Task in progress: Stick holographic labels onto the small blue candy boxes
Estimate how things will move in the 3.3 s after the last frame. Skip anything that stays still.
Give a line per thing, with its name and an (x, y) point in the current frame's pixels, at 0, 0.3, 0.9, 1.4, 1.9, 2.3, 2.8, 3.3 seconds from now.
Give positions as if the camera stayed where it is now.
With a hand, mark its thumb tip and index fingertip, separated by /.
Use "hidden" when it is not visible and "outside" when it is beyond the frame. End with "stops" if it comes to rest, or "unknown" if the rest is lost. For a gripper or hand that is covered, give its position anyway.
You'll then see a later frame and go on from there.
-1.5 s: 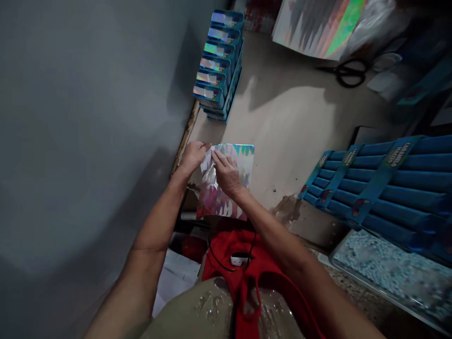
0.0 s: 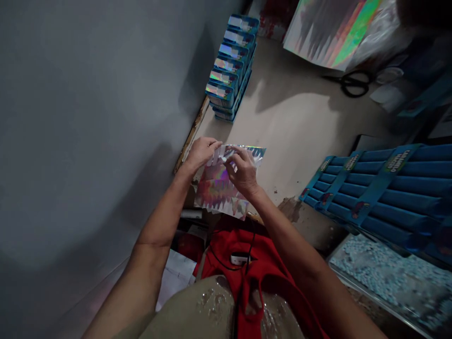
holographic label strip: hidden hidden (215, 161) (229, 169) hidden hidden hidden outside
holographic label strip: hidden hidden hidden (228, 181) (393, 227) hidden outside hidden
left hand: (221, 144)/(219, 150) (224, 150)/(224, 147) (217, 146)/(218, 147) (226, 139)/(222, 130) unknown
right hand: (226, 161)/(225, 164) (226, 161)/(225, 162) (219, 164)/(218, 167) (236, 184)/(236, 186) unknown

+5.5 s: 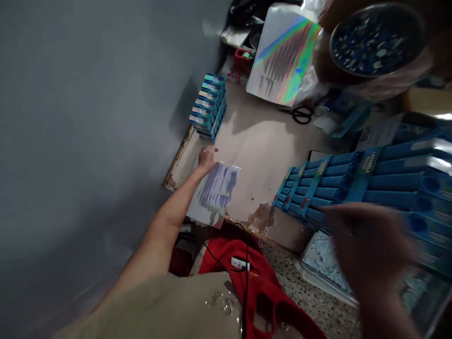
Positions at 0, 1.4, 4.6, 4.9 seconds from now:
holographic label sheet: (214, 193) (218, 193) (225, 187) (225, 187)
left hand: (220, 163)/(220, 152) (218, 162)/(217, 162) outside/(443, 211) outside/(399, 185)
right hand: (296, 215)/(297, 212) (220, 168)/(219, 161) outside outside

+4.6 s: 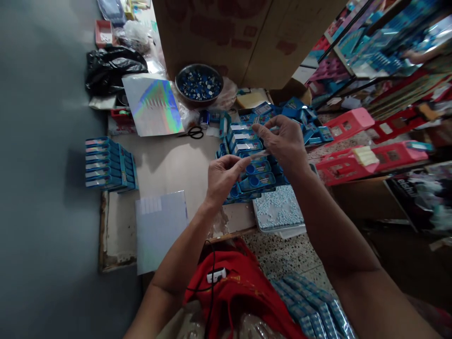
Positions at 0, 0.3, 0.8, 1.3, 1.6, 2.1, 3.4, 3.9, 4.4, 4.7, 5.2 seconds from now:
holographic label strip: (256, 156) (245, 156) (246, 160) stops
holographic label strip: hidden hidden hidden hidden hidden hidden (189, 212) (248, 173) (251, 170) stops
holographic label strip: hidden hidden hidden hidden hidden hidden (203, 226) (233, 206) (265, 186) (269, 181) (263, 185)
left hand: (253, 158)/(246, 168) (241, 155)/(231, 164) (244, 160)/(236, 171) (169, 196)/(163, 192) (163, 208)/(161, 204) (158, 205)/(159, 206) (185, 207)/(184, 211) (241, 167)/(238, 177) (245, 168)/(240, 177) (242, 167)/(230, 175) (259, 187)/(250, 197)
right hand: (250, 127)/(261, 132) (252, 151)/(261, 140) (253, 153)/(264, 144) (204, 225)/(203, 222) (180, 214)/(178, 204) (164, 210)/(163, 202) (194, 211)/(200, 216) unknown

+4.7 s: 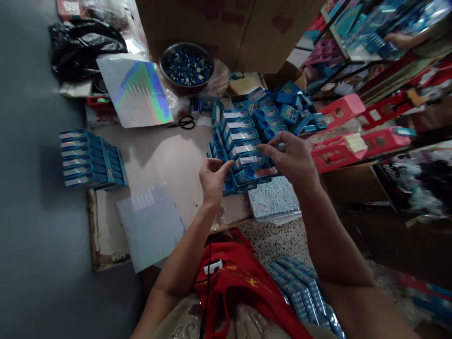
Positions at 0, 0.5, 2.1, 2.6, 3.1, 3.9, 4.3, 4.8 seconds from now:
holographic label sheet: (150, 226) (150, 226) (150, 226) (150, 226) (150, 226) (164, 230) (173, 216) (170, 216)
pack of blue candy boxes: (244, 147) (244, 147) (237, 150) (160, 157) (64, 162) (61, 155) stops
holographic label strip: (233, 115) (233, 115) (235, 120) (154, 124) (54, 135) (47, 127) stops
holographic label strip: (236, 125) (236, 125) (235, 129) (153, 136) (55, 145) (48, 138) stops
holographic label strip: (239, 137) (239, 137) (236, 141) (153, 149) (56, 155) (48, 149) stops
holographic label strip: (244, 148) (244, 148) (238, 153) (152, 164) (55, 167) (48, 161) stops
holographic label strip: (248, 160) (248, 160) (237, 166) (151, 178) (54, 180) (47, 174) stops
holographic label strip: (264, 172) (260, 179) (237, 179) (146, 194) (49, 195) (47, 186) stops
left hand: (236, 159)/(224, 167) (255, 180)/(245, 191) unknown
right hand: (255, 146)/(267, 151) (258, 159)/(269, 156) (255, 179)/(251, 163) (162, 180)/(174, 159) (77, 176)/(90, 158) (167, 196)/(167, 197) (165, 182)/(163, 181) (165, 191)/(162, 189)

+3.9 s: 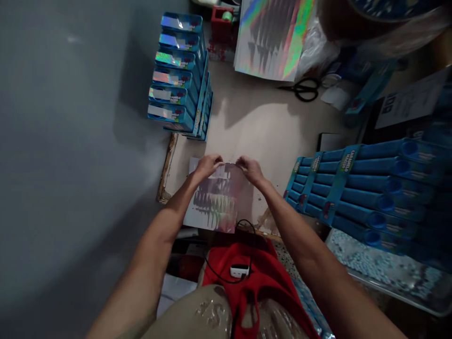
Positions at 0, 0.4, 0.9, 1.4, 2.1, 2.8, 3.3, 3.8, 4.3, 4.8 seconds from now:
holographic label sheet: (219, 196) (237, 191) (234, 189) (231, 190) (231, 184) (242, 181) stops
holographic label strip: hidden hidden hidden hidden (254, 168) (383, 167) (411, 135) (406, 138) (418, 143) (418, 143)
holographic label strip: hidden hidden hidden hidden (258, 189) (397, 213) (385, 170) (417, 167) outside (408, 156)
left hand: (223, 164)/(224, 163) (234, 153)/(235, 155) (232, 154)/(232, 156) (230, 154)/(232, 155) (242, 145)/(239, 144) (390, 155)/(349, 162) (406, 125)/(388, 141) (376, 131)/(346, 138) outside/(411, 170) (396, 148)/(370, 159)
right hand: (237, 165)/(235, 165) (246, 151)/(243, 148) (241, 161)/(237, 155) (238, 160)/(235, 162) (263, 171)/(261, 173) (412, 170)/(394, 176) (432, 138)/(416, 141) (441, 133)/outside outside (445, 159)/outside

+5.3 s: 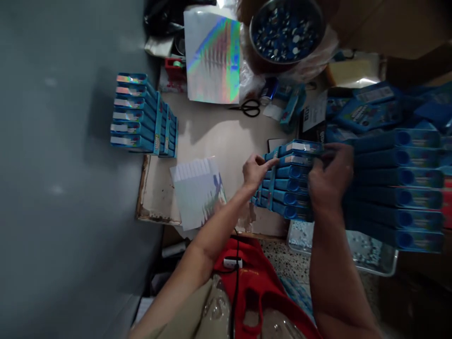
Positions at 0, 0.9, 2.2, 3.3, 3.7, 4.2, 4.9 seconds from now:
holographic label strip: hidden hidden hidden (229, 193) (236, 190) (239, 188) (233, 198)
holographic label strip: hidden hidden hidden (229, 209) (246, 212) (250, 205) (243, 221)
right hand: (318, 157)/(319, 146) (216, 170)/(212, 162) (218, 184)/(218, 184) (229, 196)/(230, 196) (240, 197)/(241, 192) (241, 194)/(242, 192) (243, 203)/(245, 209)

